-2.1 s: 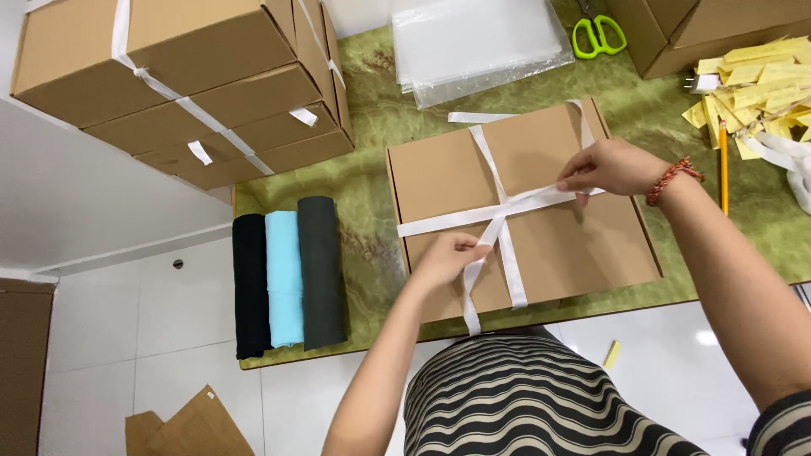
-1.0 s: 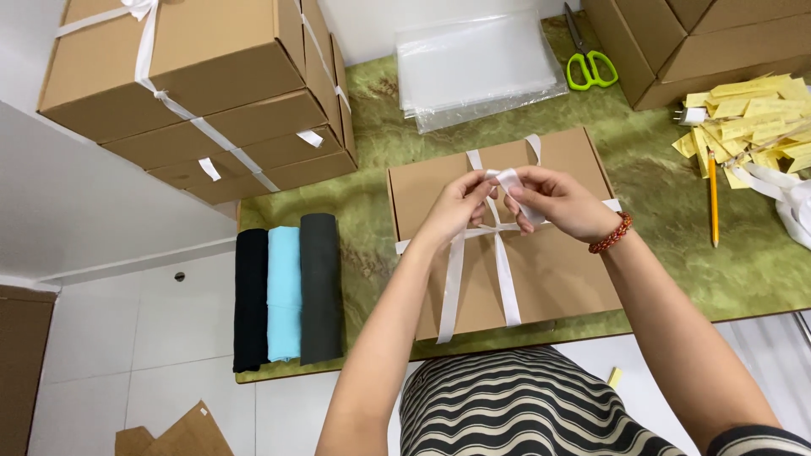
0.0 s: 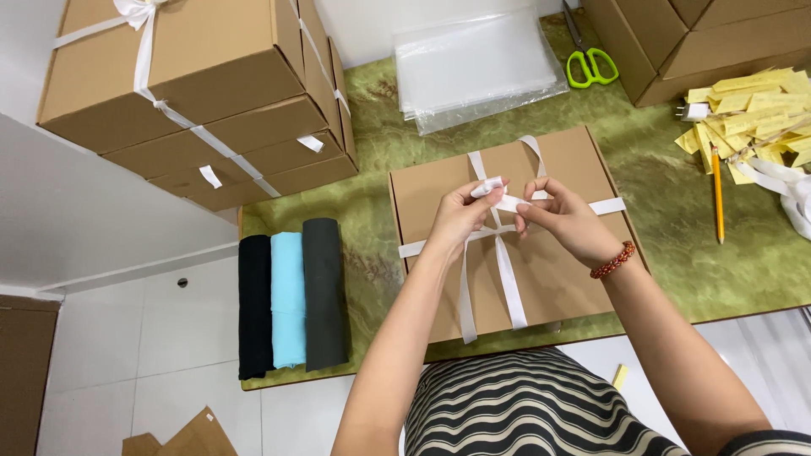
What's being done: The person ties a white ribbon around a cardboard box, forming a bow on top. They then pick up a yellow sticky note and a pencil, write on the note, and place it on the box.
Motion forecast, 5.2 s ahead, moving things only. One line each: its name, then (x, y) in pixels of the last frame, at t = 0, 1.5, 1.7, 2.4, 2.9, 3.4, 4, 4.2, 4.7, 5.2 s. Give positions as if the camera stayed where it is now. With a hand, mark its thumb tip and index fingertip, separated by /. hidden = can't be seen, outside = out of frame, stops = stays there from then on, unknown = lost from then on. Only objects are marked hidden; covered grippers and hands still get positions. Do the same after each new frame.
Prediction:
white ribbon tied into a bow: (497, 205) (510, 212) (510, 212) (490, 223) (494, 231) stops
left hand: (506, 190)/(503, 181) (504, 223)/(506, 226) (503, 221)/(506, 226) (409, 246)/(419, 248) (551, 270)/(550, 267) (487, 198)/(460, 174) (394, 220)/(390, 185) (389, 288)/(400, 267) (496, 226)/(494, 212) (485, 251)/(477, 236)
right hand: (522, 208)/(524, 196) (522, 211)/(518, 200) (518, 205)/(518, 201) (589, 187)/(584, 188) (473, 166)/(469, 161) (543, 233)/(540, 202) (548, 202)/(547, 195) (537, 189)/(535, 179) (536, 227)/(538, 221) (528, 223)/(531, 211)

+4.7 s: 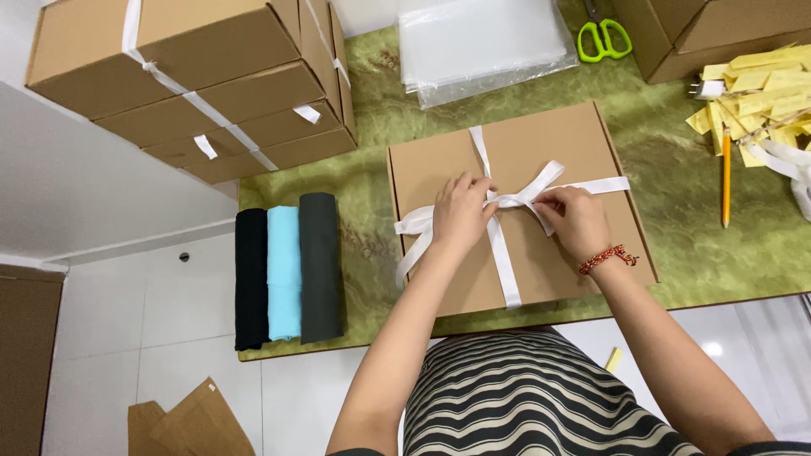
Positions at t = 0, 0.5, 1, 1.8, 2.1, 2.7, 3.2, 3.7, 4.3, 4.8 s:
left hand: (494, 205)/(493, 191) (483, 230)/(475, 215) (500, 264)/(493, 251) (495, 213)/(492, 208) (495, 210)/(488, 206) (433, 213)/(428, 202) (419, 218)/(415, 212) (461, 245)/(446, 238) (537, 248)/(526, 233) (727, 231)/(715, 229)
right hand: (536, 208)/(538, 201) (527, 203)/(531, 191) (533, 218)/(537, 204) (575, 230)/(575, 228) (600, 242)/(612, 250) (543, 185)/(553, 184) (591, 181)/(593, 183) (574, 215)/(592, 205) (656, 227)/(651, 223) (740, 218)/(733, 219)

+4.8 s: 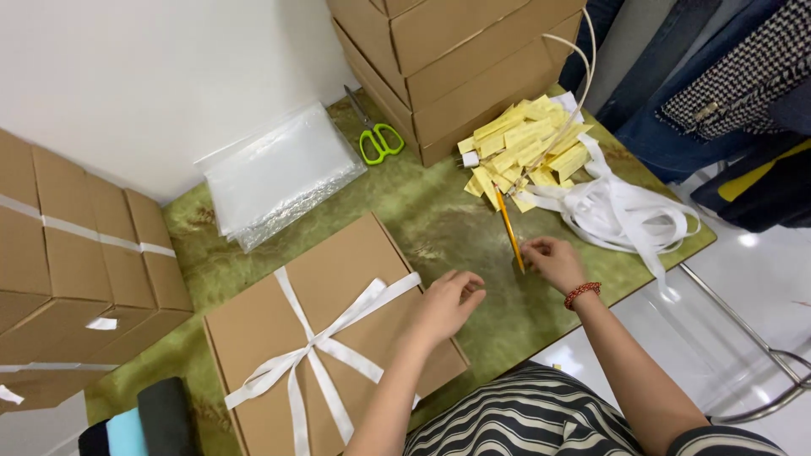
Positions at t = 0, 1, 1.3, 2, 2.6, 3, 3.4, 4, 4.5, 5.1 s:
left hand: (482, 292)/(482, 286) (507, 225)/(496, 227) (509, 218)/(497, 224) stops
right hand: (524, 250)/(525, 249) (609, 114)/(607, 107) (594, 107)/(592, 102) (581, 118)/(581, 111) (564, 119)/(569, 104) (567, 123)/(574, 109) (562, 114)/(566, 103) (567, 107)/(565, 101) (559, 133)/(558, 107) (553, 131)/(554, 124)

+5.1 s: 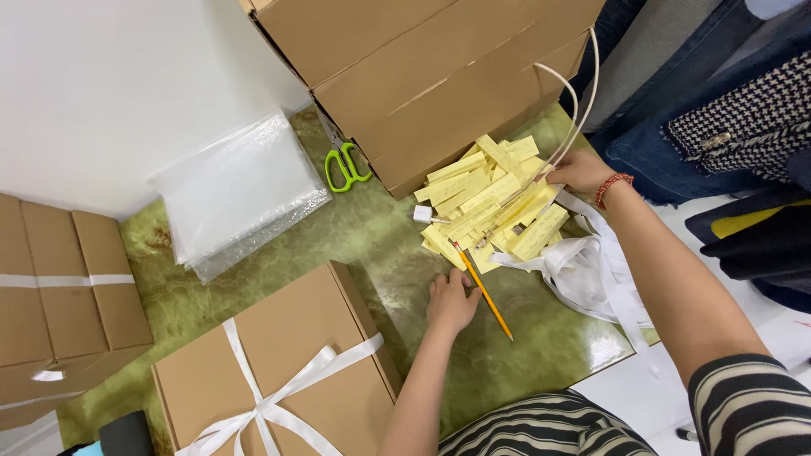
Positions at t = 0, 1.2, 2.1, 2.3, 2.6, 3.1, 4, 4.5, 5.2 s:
stack of yellow note sheets: hidden (578, 169) (613, 161) (628, 169) (566, 216) (525, 247) stops
yellow handwritten note: hidden hidden (628, 158) (639, 165) (574, 204) (527, 235) stops
left hand: (480, 290)/(467, 288) (557, 212)/(568, 179) (538, 215)/(542, 189) (534, 228)/(547, 217) (491, 238)/(497, 225) (495, 260)/(479, 238) (509, 262)/(491, 248) (508, 271)/(497, 256) (503, 277)/(504, 256)
right hand: (534, 184)/(537, 173) (573, 171)/(572, 162) (637, 170)/(646, 157) (658, 181)/(658, 164) (604, 209)/(595, 185) (548, 212)/(546, 177) (511, 289)/(512, 262) (515, 290)/(521, 264) (555, 257)/(555, 230)

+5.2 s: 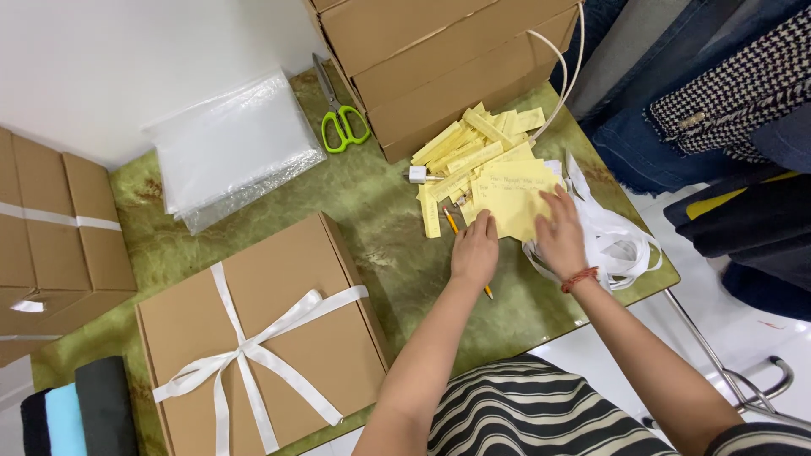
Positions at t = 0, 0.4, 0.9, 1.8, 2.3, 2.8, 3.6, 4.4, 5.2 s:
yellow handwritten note: (517, 198) (519, 189) (515, 187) (520, 185) (501, 175) (392, 245) (236, 347) (202, 359) (213, 366)
left hand: (488, 239)/(491, 220) (491, 239)/(496, 214) (495, 246)/(507, 222) (502, 235)/(512, 211) (454, 169)/(470, 175) (357, 258)/(363, 257) (203, 377)/(184, 333) (189, 372)/(195, 356) (188, 368)/(194, 351)
right hand: (538, 218)/(540, 192) (573, 211)/(573, 190) (566, 203)/(562, 191) (546, 186)/(558, 177) (533, 194)/(545, 169) (423, 237)/(426, 228) (265, 321)/(270, 288) (211, 354)/(212, 324) (219, 356)/(223, 340)

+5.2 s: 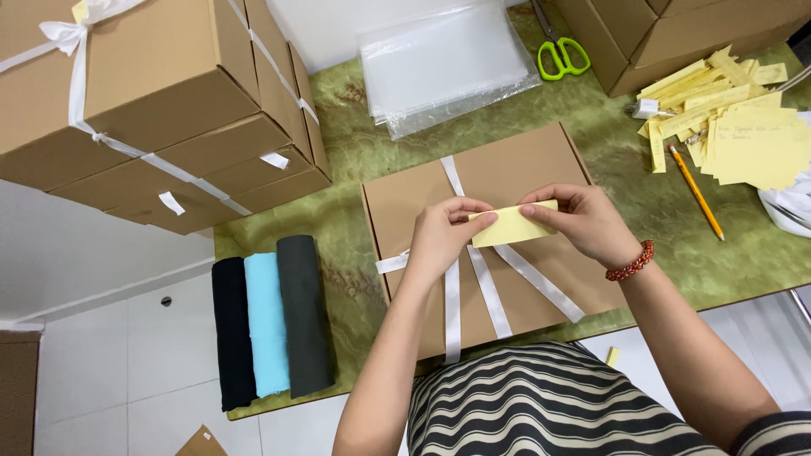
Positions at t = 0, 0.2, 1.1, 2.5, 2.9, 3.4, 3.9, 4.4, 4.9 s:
yellow handwritten note: (513, 224) (514, 228) (521, 242) (528, 246) (553, 233) (581, 243) (572, 250) (568, 244) (555, 251)
orange pencil: (696, 191) (696, 191) (696, 191) (696, 191) (696, 191) (696, 191) (672, 202) (658, 197) (611, 194)
left hand: (495, 220)/(490, 209) (494, 222)/(489, 211) (500, 230)/(497, 221) (513, 232)/(510, 227) (529, 214)/(529, 211) (555, 232)/(547, 233) (543, 249)/(537, 245) (540, 249)/(535, 244) (532, 263)/(531, 254)
right hand: (525, 213)/(522, 203) (526, 215)/(522, 205) (511, 223)/(507, 220) (525, 230)/(522, 226) (582, 220)/(579, 213) (651, 205)/(647, 208) (674, 241)/(679, 234) (625, 226)/(622, 220) (569, 216)/(570, 209)

